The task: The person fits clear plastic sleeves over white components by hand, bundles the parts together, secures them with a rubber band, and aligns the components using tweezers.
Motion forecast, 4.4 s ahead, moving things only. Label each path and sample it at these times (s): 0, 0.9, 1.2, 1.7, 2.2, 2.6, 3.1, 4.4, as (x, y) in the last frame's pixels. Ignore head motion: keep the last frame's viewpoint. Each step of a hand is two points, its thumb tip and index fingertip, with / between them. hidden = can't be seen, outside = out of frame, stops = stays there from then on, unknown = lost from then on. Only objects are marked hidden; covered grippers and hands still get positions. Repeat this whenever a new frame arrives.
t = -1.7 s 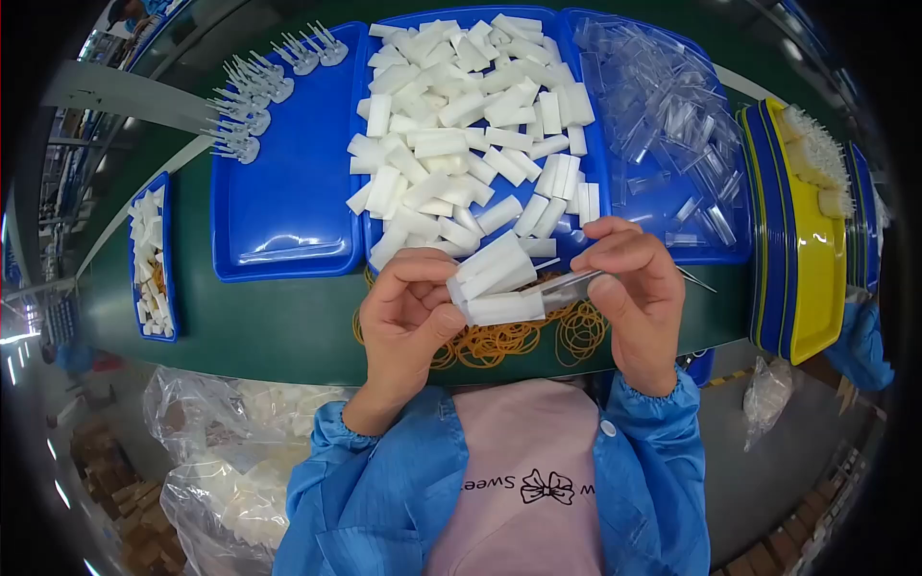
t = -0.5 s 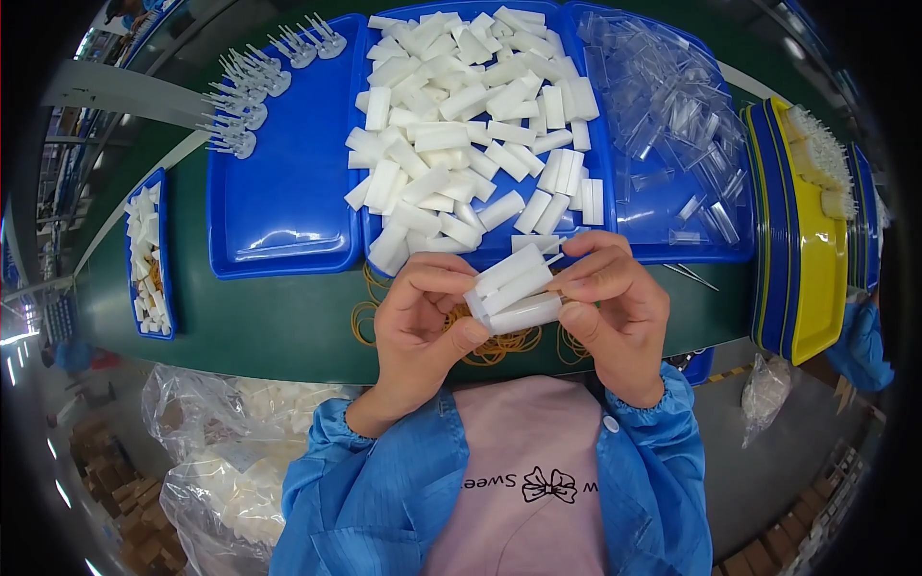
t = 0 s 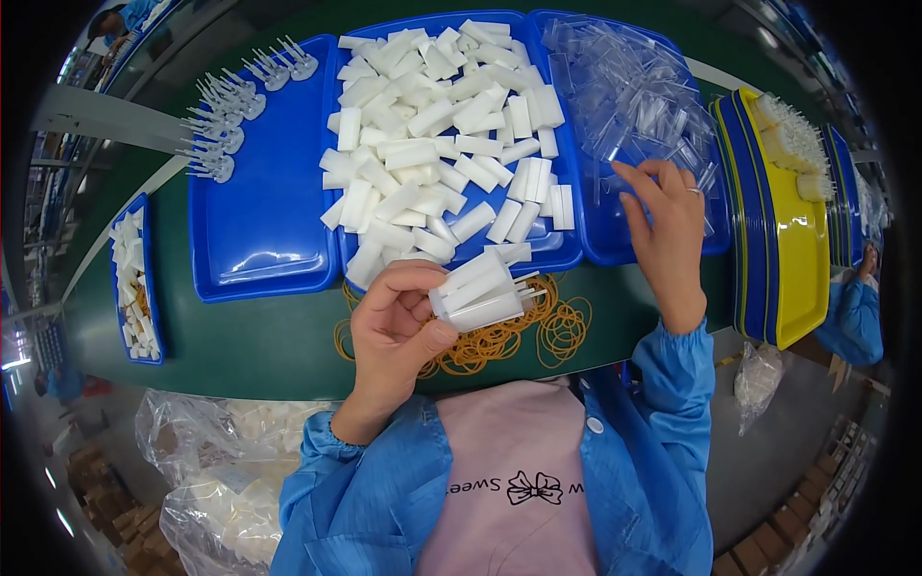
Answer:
bundle of white components on a pronged base: (478, 294) (496, 303) (504, 299) (503, 301) (496, 300) (505, 308) (499, 321) (505, 303)
clear plastic sleeve: (611, 145) (566, 269) (560, 268) (564, 274) (556, 289) (555, 313) (554, 354) (548, 309)
left hand: (457, 330)/(439, 277) (490, 354)/(463, 290) (494, 342)/(492, 292) (491, 341)/(498, 300) (490, 341)/(503, 305) (491, 340)/(505, 308) (489, 351)/(505, 350) (481, 350)/(463, 291)
right hand: (632, 195)/(624, 169) (579, 275)/(581, 242) (572, 278)/(588, 241) (570, 282)/(580, 242) (566, 293)/(583, 255) (557, 340)/(585, 310) (556, 383)/(587, 366) (579, 317)/(591, 297)

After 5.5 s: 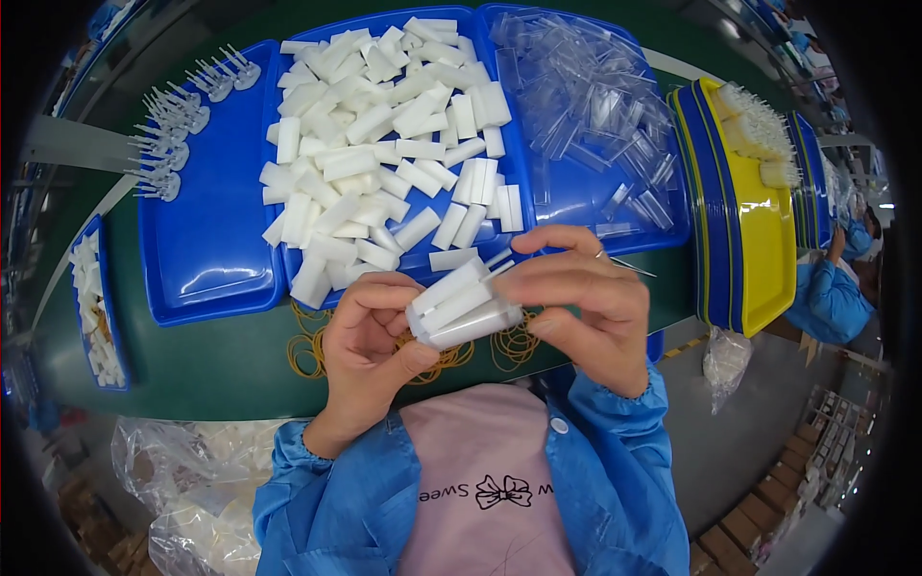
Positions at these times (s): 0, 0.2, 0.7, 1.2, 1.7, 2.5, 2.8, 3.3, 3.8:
bundle of white components on a pronged base: (460, 307) (445, 298) (454, 301) (475, 314) (489, 309) (499, 314) (506, 320) (501, 318) (498, 323)
clear plastic sleeve: (477, 325) (463, 318) (471, 322) (495, 334) hidden hidden hidden hidden hidden
clear plastic sleeve: hidden (643, 210) (600, 218) (564, 261) (554, 281) (540, 284) (538, 289) (537, 300) (559, 312)
left hand: (439, 355)/(414, 298) (425, 344)/(398, 288) (430, 349)/(406, 292) (455, 370)/(428, 317) (469, 359)/(464, 288) (475, 357)/(488, 294) (478, 369)/(499, 306) (480, 367)/(513, 320) (477, 365)/(511, 329)
right hand: (526, 327)/(514, 291) (624, 202)/(635, 176) (616, 197)/(628, 197) (590, 237)/(607, 229) (567, 256)/(585, 247) (559, 255)/(582, 242) (557, 261)/(580, 244) (556, 264)/(575, 244) (581, 344)/(603, 288)

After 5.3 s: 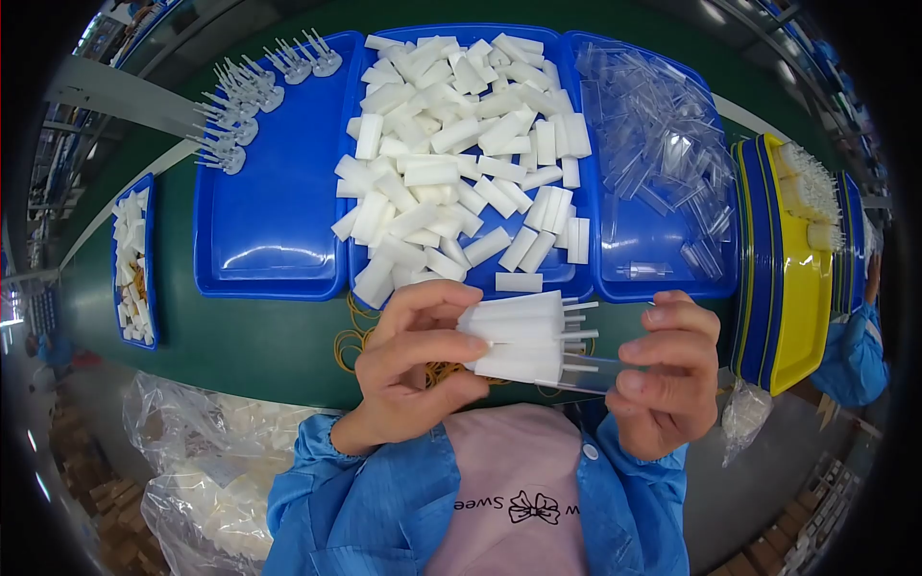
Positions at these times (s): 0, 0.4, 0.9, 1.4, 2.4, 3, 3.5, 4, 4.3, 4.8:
bundle of white components on a pronged base: (514, 338) (494, 351) (474, 348) (481, 331) (482, 302) (505, 301) (528, 320) (538, 342) (535, 338) (533, 317)
clear plastic sleeve: (586, 374) (575, 380) (557, 395) (551, 346) (495, 325) (518, 320) hidden hidden hidden hidden
clear plastic sleeve: (647, 269) (647, 269) (647, 269) (648, 270) (650, 271) (669, 257) (606, 301) (613, 321) (609, 322) (613, 329)
left hand: (484, 381)/(476, 336) (466, 398)/(453, 318) (451, 397)/(431, 330) (459, 379)/(445, 307) (444, 338)/(444, 269) (478, 344)/(463, 257) (506, 365)/(505, 292) (510, 380)/(535, 328) (508, 376)/(532, 322) (507, 363)/(496, 298)
right hand: (590, 393)/(618, 381) (577, 402)/(603, 391) (566, 424)/(584, 414) (567, 364)/(589, 350) (666, 273)/(671, 243) (670, 269)/(682, 228) (606, 322)/(633, 267) (599, 346)/(639, 285) (615, 332)/(633, 284) (624, 336)/(636, 306)

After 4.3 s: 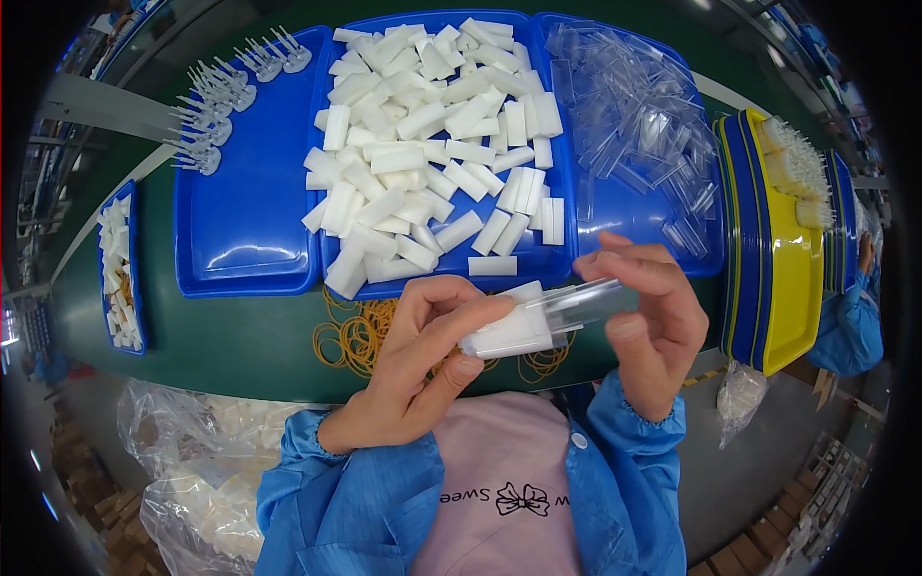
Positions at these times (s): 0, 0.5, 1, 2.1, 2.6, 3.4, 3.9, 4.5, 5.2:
bundle of white components on a pronged base: (509, 323) (507, 301) (503, 326) (464, 305) (511, 314) (533, 332) (542, 341) (535, 339) (541, 390)
clear plastic sleeve: (588, 304) (594, 312) (554, 346) (475, 331) hidden hidden hidden hidden hidden
clear plastic sleeve: hidden hidden hidden (681, 244) (643, 280) (607, 297) (601, 317) (602, 316) (559, 350)
left hand: (482, 363)/(504, 306) (482, 350)/(468, 283) (467, 368)/(461, 303) (403, 325)/(420, 263) (479, 361)/(453, 266) (505, 380)/(511, 310) (512, 389)/(540, 334) (515, 383)/(522, 292) (513, 395)/(556, 365)
right hand: (592, 314)/(608, 262) (603, 318)/(615, 286) (578, 358)/(601, 342) (669, 244)/(677, 230) (683, 289)/(676, 229) (641, 299)/(629, 249) (640, 318)/(636, 267) (626, 322)/(624, 275) (541, 449)/(561, 314)

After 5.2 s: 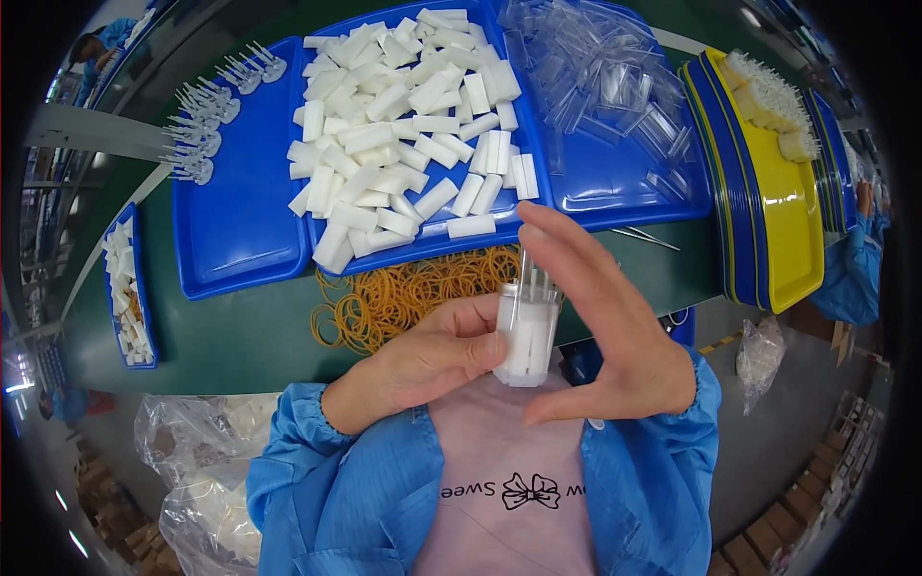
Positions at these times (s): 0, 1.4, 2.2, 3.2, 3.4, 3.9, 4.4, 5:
bundle of white components on a pronged base: (526, 334) (378, 303) (449, 321) (459, 314) (443, 310) (492, 332) (468, 310) (481, 298)
yellow rubber band: hidden hidden (548, 258) (515, 333) (512, 391) (512, 318) (468, 308) (480, 293)
metal tweezers: (647, 238) (647, 238) (647, 238) (647, 238) (647, 238) (647, 238) (647, 238) (621, 262)
left hand: (497, 341)/(545, 314) (393, 314)/(421, 257) (499, 360)/(473, 242) (498, 375)/(503, 305) (424, 318)/(481, 275) (522, 385)/(489, 243) (417, 233)/(528, 255) (434, 235)/(520, 240)
right hand: (537, 402)/(521, 238) (559, 259)/(549, 246) (565, 273)/(570, 262) (539, 377)/(539, 352) (566, 470)/(549, 450) (506, 366)/(497, 288) (560, 312)/(578, 257) (634, 270)/(638, 257)

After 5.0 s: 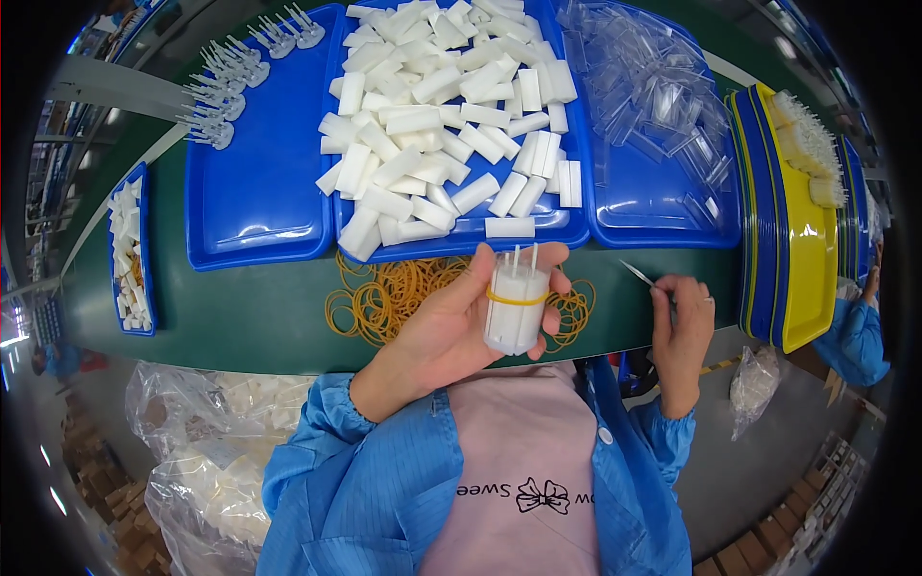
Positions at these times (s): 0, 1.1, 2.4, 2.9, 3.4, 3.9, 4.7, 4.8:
bundle of white components on a pronged base: (516, 305) (542, 347) (518, 334) (514, 322) (516, 301) (521, 300) (543, 310) (542, 314)
yellow rubber band: (516, 300) (548, 354) (518, 338) (517, 317) (520, 288) (519, 293) (546, 306) (543, 309)
metal tweezers: (648, 281) (638, 265) (666, 256) (675, 275) (668, 281) stops
left hand: (476, 234)/(561, 249) (541, 329)/(574, 302) (497, 259)/(572, 296) (475, 258)/(559, 292) (488, 261)/(554, 253) (482, 265)/(549, 255) (524, 297)/(553, 260) (533, 307)/(553, 259)
right hand: (659, 290)/(665, 279) (617, 282)/(599, 279) (648, 266)/(626, 260) (656, 285)/(654, 274) (590, 359)/(623, 290) (527, 354)/(552, 288) (533, 352)/(572, 260) (532, 358)/(566, 264)

